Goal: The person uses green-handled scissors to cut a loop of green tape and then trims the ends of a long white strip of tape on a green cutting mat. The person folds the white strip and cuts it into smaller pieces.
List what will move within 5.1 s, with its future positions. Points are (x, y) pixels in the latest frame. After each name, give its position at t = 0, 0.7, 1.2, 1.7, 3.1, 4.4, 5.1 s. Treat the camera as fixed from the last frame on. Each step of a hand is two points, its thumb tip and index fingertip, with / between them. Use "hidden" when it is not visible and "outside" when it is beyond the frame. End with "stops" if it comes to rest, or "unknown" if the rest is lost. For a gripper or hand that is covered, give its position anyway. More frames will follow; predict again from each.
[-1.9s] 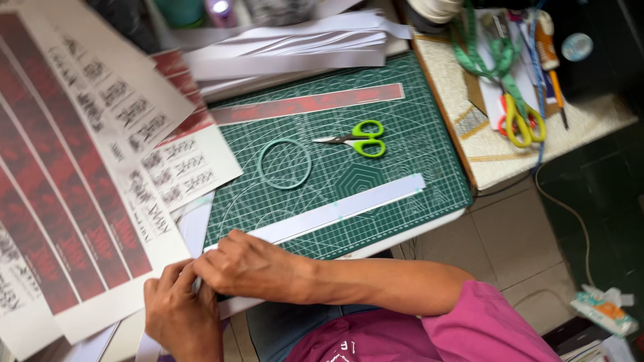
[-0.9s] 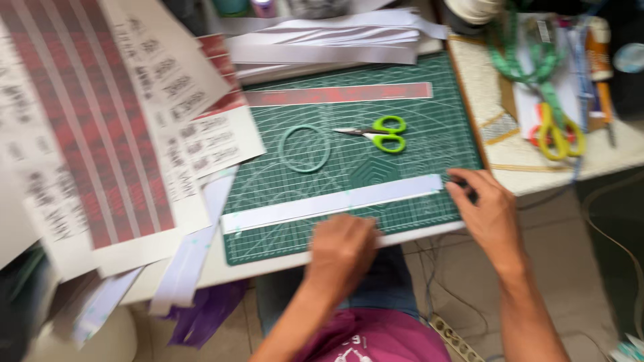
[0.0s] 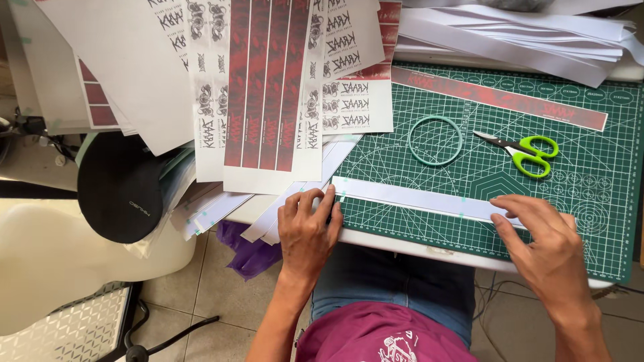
long white strip with green tape tabs: (443, 204) (447, 205) (443, 203) (439, 202) (563, 187) (462, 210) (456, 201)
left hand: (338, 205)/(332, 187) (328, 204)/(326, 185) (328, 204)/(326, 186) (325, 200)/(322, 183) (479, 246)/(501, 206) (415, 206)/(416, 183) (456, 212)/(456, 194)
right hand: (494, 221)/(496, 204) (402, 210)/(402, 191) (359, 208)/(357, 182) (343, 197)/(349, 180) (608, 195)/(592, 196) (569, 233)/(551, 214) (578, 257)/(569, 240)

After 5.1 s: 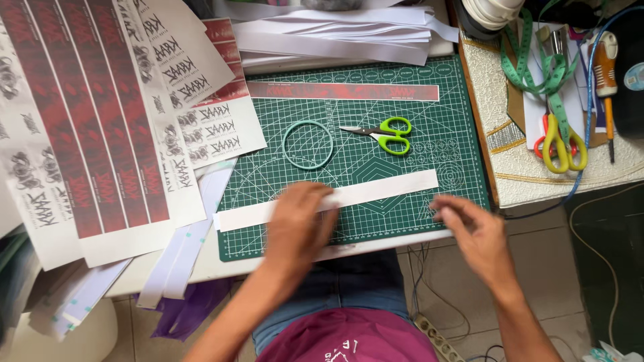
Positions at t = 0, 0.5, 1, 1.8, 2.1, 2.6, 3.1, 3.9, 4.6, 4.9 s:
left hand: (336, 208)/(330, 192) (429, 219)/(415, 182) (437, 220)/(419, 177) (433, 221)/(416, 175) (432, 221)/(416, 175) (430, 223)/(415, 172) (427, 232)/(414, 174) stops
right hand: (444, 213)/(436, 199) (438, 178)/(436, 168) (434, 172)/(426, 153) (435, 178)/(427, 166) (434, 185)/(424, 166) (444, 185)/(424, 165) (461, 187)/(446, 165) (434, 199)/(434, 188) (430, 186)/(432, 180) (427, 183)/(430, 176)

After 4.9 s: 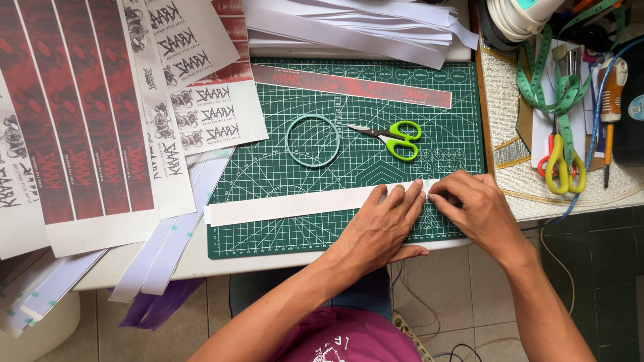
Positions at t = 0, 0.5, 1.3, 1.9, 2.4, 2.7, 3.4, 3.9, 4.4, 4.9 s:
green-handled scissors: (389, 138) (389, 138) (389, 138) (389, 138) (389, 138) (389, 138) (389, 138) (389, 138) (393, 142) (478, 189)
right hand: (433, 199)/(437, 192) (435, 198)/(436, 191) (443, 220)/(431, 195) (441, 208)/(430, 184) (451, 205)/(437, 180) (443, 208)/(432, 184) (450, 227)/(438, 201) (454, 210)/(445, 190) (403, 160)/(398, 131) (477, 207)/(470, 176)

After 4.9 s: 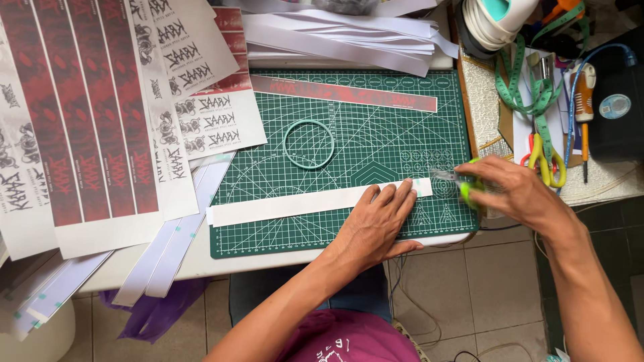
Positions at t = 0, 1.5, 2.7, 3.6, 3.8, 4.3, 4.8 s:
green-handled scissors: (465, 183) (453, 183) (447, 155) stops
left hand: (423, 248)/(408, 187) (424, 249)/(410, 189) (423, 247)/(411, 186) (423, 247)/(411, 186) (423, 246)/(411, 187) (399, 240)/(390, 201) (296, 226)/(287, 205)
right hand: (465, 198)/(456, 170) (466, 196)/(448, 174) (438, 194)/(430, 178) (439, 205)/(424, 184) (447, 204)/(433, 184) (429, 220)/(421, 197) (424, 192)/(412, 180)

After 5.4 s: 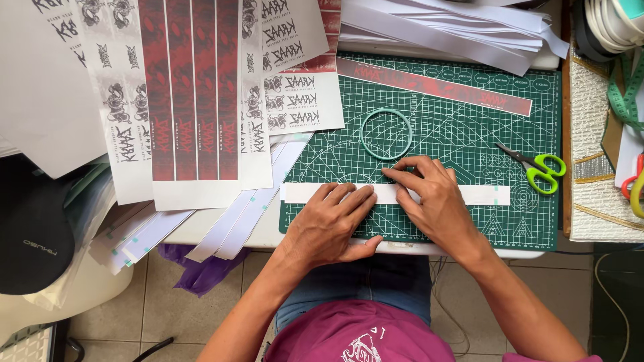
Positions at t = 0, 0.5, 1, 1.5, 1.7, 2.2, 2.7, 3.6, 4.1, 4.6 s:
right hand: (397, 189)/(386, 172) (397, 190)/(388, 185) (394, 188)/(387, 184) (396, 198)/(387, 187) (401, 205)/(385, 185) (410, 214)/(391, 197) (390, 222)/(391, 207) (378, 200)/(388, 189) (390, 225)/(384, 198) (411, 213)/(409, 194)

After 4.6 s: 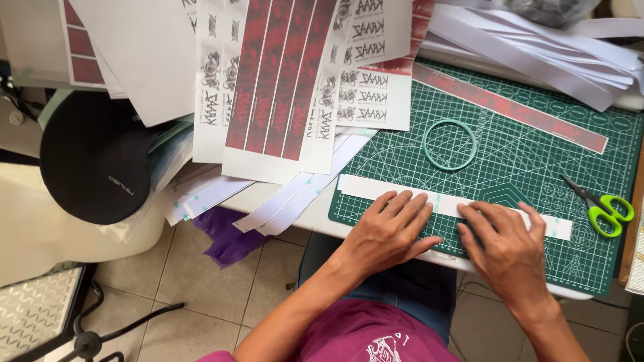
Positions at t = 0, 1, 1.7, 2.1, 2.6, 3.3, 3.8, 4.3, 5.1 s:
long white strip with green tape tabs: (453, 206) (434, 197) (432, 199) (434, 197) (440, 201) (436, 198) (436, 199) (436, 199) (430, 199)
left hand: (438, 241)/(425, 204) (361, 240)/(335, 182) (359, 245)/(336, 184) (349, 244)/(326, 191) (347, 254)/(326, 194) (345, 247)/(332, 176) stops
right hand: (461, 228)/(462, 208) (356, 179)/(345, 164) (349, 181)/(339, 162) (358, 193)/(340, 173) (370, 191)/(347, 171) (361, 210)/(345, 189) (360, 210)/(346, 190) (360, 211)/(345, 192) (342, 200)/(344, 191)

